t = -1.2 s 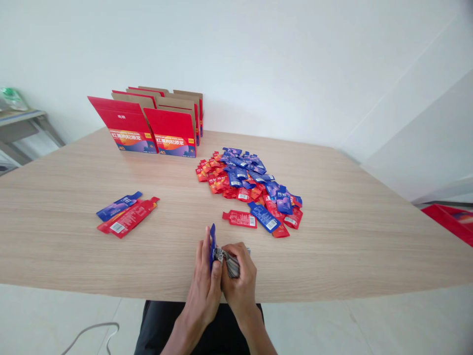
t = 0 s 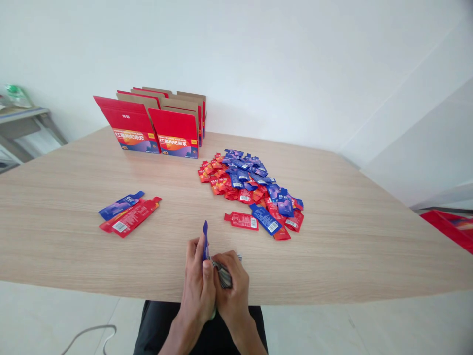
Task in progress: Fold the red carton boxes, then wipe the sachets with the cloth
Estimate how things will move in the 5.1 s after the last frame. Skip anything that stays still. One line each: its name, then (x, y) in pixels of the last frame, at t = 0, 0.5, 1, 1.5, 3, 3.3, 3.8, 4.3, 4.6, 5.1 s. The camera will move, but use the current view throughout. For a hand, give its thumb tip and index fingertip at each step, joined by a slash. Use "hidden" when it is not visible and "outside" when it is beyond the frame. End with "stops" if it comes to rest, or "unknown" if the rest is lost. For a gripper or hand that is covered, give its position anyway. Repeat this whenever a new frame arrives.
grey striped cloth: (222, 275) (235, 278) (234, 290) (244, 266) (230, 270) (229, 273) (241, 265) (235, 282) (221, 300) (224, 271)
blue sachet: (205, 243) (194, 258) (207, 257) hidden (112, 213) stops
red sachet: (242, 220) (242, 220) (242, 220) (242, 220) (242, 220) (242, 220) (242, 225) (223, 254) (215, 248) (216, 244)
left hand: (206, 259)/(209, 232) (186, 244)/(206, 239) (197, 249)/(206, 238) (231, 277)/(238, 255) (144, 202)/(139, 194) (226, 228)/(233, 217) (233, 228)/(237, 228) (226, 258)/(225, 231) (208, 264)/(220, 249) (207, 275)/(216, 253)
right hand: (216, 262)/(210, 264) (240, 252)/(238, 257) (237, 273)/(234, 273) (241, 257)/(239, 255) (234, 255)/(227, 256) (232, 260)/(229, 260) (245, 253)/(245, 240) (234, 255)/(230, 251) (217, 264)/(216, 249) (226, 257)/(221, 256)

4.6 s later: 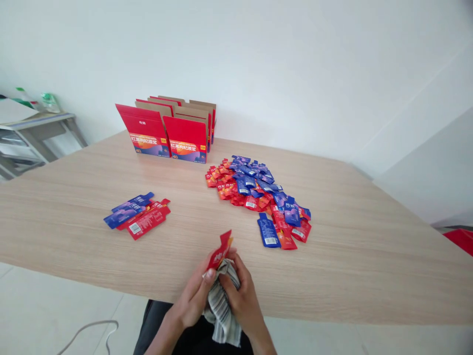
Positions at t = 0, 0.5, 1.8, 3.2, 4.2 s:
grey striped cloth: (224, 306) (229, 275) (221, 280) (232, 278) (211, 292)
red sachet: (220, 252) (221, 248) (212, 245) (222, 268) (201, 256)
left hand: (212, 268)/(225, 254) (211, 279)/(221, 258) (203, 265)/(211, 244) (214, 287)/(227, 263) (189, 258)/(210, 238)
right hand: (221, 268)/(221, 254) (231, 262)/(226, 260) (222, 267)/(214, 265) (232, 267)/(225, 264) (215, 278)/(205, 275)

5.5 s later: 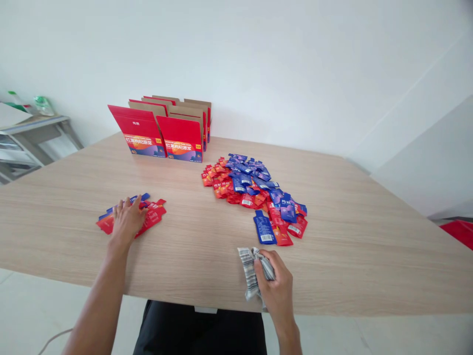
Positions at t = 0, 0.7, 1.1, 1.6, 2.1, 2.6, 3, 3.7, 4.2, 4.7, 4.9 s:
grey striped cloth: (251, 271) (264, 268) (263, 270) (262, 266) (248, 271) (221, 287) (231, 279) (226, 289) (213, 281) (230, 275) (224, 278)
red sachet: (248, 200) (247, 201) (246, 202) (238, 231) (241, 255) (218, 236) (224, 247) (175, 257) (209, 248) (221, 253) (216, 247)
left hand: (146, 205)/(143, 200) (255, 201)/(247, 190) (255, 204)/(246, 194) (234, 217)/(241, 232) (235, 271)/(242, 253) (212, 251)/(216, 235) (217, 261)/(223, 244) (171, 254)/(181, 244) (204, 262)/(216, 253) (217, 269)/(223, 246) (212, 260)/(220, 240)
right hand: (258, 258)/(254, 255) (270, 255)/(267, 254) (268, 257)/(265, 254) (269, 256)/(267, 254) (248, 258)/(243, 255) (225, 271)/(217, 270) (229, 267)/(223, 266) (230, 267)/(228, 271) (220, 269)/(214, 268) (228, 263)/(223, 260) (224, 266)/(217, 263)

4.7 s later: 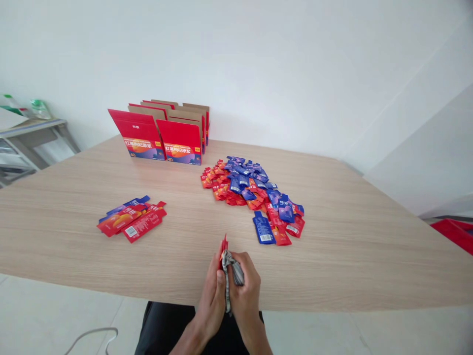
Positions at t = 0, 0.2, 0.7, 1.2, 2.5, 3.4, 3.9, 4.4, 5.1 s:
grey striped cloth: (231, 274) (226, 277) (224, 276) (226, 276) (267, 272) (257, 274) (250, 263) (229, 278) (218, 299)
red sachet: (222, 252) (218, 245) (217, 240) (140, 212) (139, 219) stops
blue sachet: (263, 229) (263, 229) (263, 229) (263, 229) (258, 223) (232, 249) (241, 274) (222, 259) (214, 252)
left hand: (218, 268)/(223, 247) (213, 260)/(220, 241) (213, 252)/(219, 234) (146, 210)/(140, 205) (261, 240)/(256, 214) (227, 246)/(229, 230) (232, 283)/(237, 255) (214, 272)/(219, 247) (208, 264)/(203, 239)
right hand: (229, 262)/(225, 260) (225, 266)/(219, 263) (223, 265)/(216, 263) (234, 264)/(227, 263) (273, 258)/(270, 259) (260, 261)/(257, 260) (247, 252)/(244, 250) (228, 267)/(222, 266) (217, 283)/(209, 284)

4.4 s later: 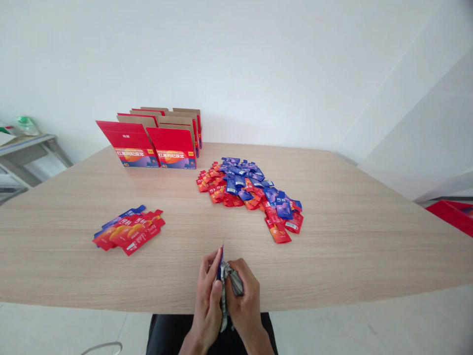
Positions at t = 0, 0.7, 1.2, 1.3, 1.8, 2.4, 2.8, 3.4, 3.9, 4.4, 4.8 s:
grey striped cloth: (230, 283) (221, 306) (238, 304) (240, 310) (228, 300) (220, 298) (229, 279) (224, 292) (226, 289) (241, 290) (280, 281)
blue sachet: (221, 264) (212, 260) (200, 290) (195, 293) (218, 277) (206, 260) (189, 244) (170, 226) (124, 220) (116, 231) (116, 231)
left hand: (215, 278)/(218, 251) (208, 271)/(202, 245) (198, 278)/(206, 260) (200, 276)/(203, 260) (210, 294)/(222, 265) (202, 268)/(217, 252) (219, 282)/(230, 266) (175, 224)/(171, 216) (136, 217)/(128, 213) (203, 225)/(204, 218) (276, 251)/(283, 239)
right hand: (228, 272)/(222, 272) (219, 289)/(210, 292) (239, 281)/(237, 284) (241, 286)/(237, 289) (226, 288)/(219, 287) (221, 285)/(211, 283) (230, 268)/(222, 265) (226, 275)/(219, 274) (228, 275)/(223, 273) (244, 274)/(239, 271) (285, 263)/(281, 262)

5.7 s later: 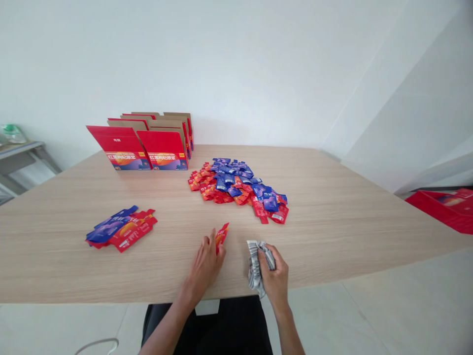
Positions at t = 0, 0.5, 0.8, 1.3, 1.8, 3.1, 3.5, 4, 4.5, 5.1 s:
grey striped cloth: (257, 264) (239, 261) (232, 260) (217, 271) (222, 262) (226, 270) (233, 263) (221, 275) (219, 276) (225, 278)
red sachet: (221, 236) (231, 255) (223, 252) (211, 235) (216, 241) (219, 238) (204, 245) (216, 245) (208, 244) (214, 247)
left hand: (219, 247)/(216, 230) (225, 274)/(229, 252) (220, 273)/(221, 250) (206, 244)/(214, 233) (213, 252)/(219, 236) (218, 251)/(218, 230) (204, 246)/(208, 237) (213, 257)/(219, 244) (209, 261)/(210, 245) (214, 262)/(215, 243)
right hand: (259, 248)/(257, 249) (237, 246)/(234, 245) (229, 248)/(225, 247) (217, 259)/(210, 258) (222, 251)/(216, 248) (221, 257)/(217, 256) (236, 248)/(234, 251) (223, 262)/(218, 261) (219, 264)/(212, 262) (222, 265)/(217, 266)

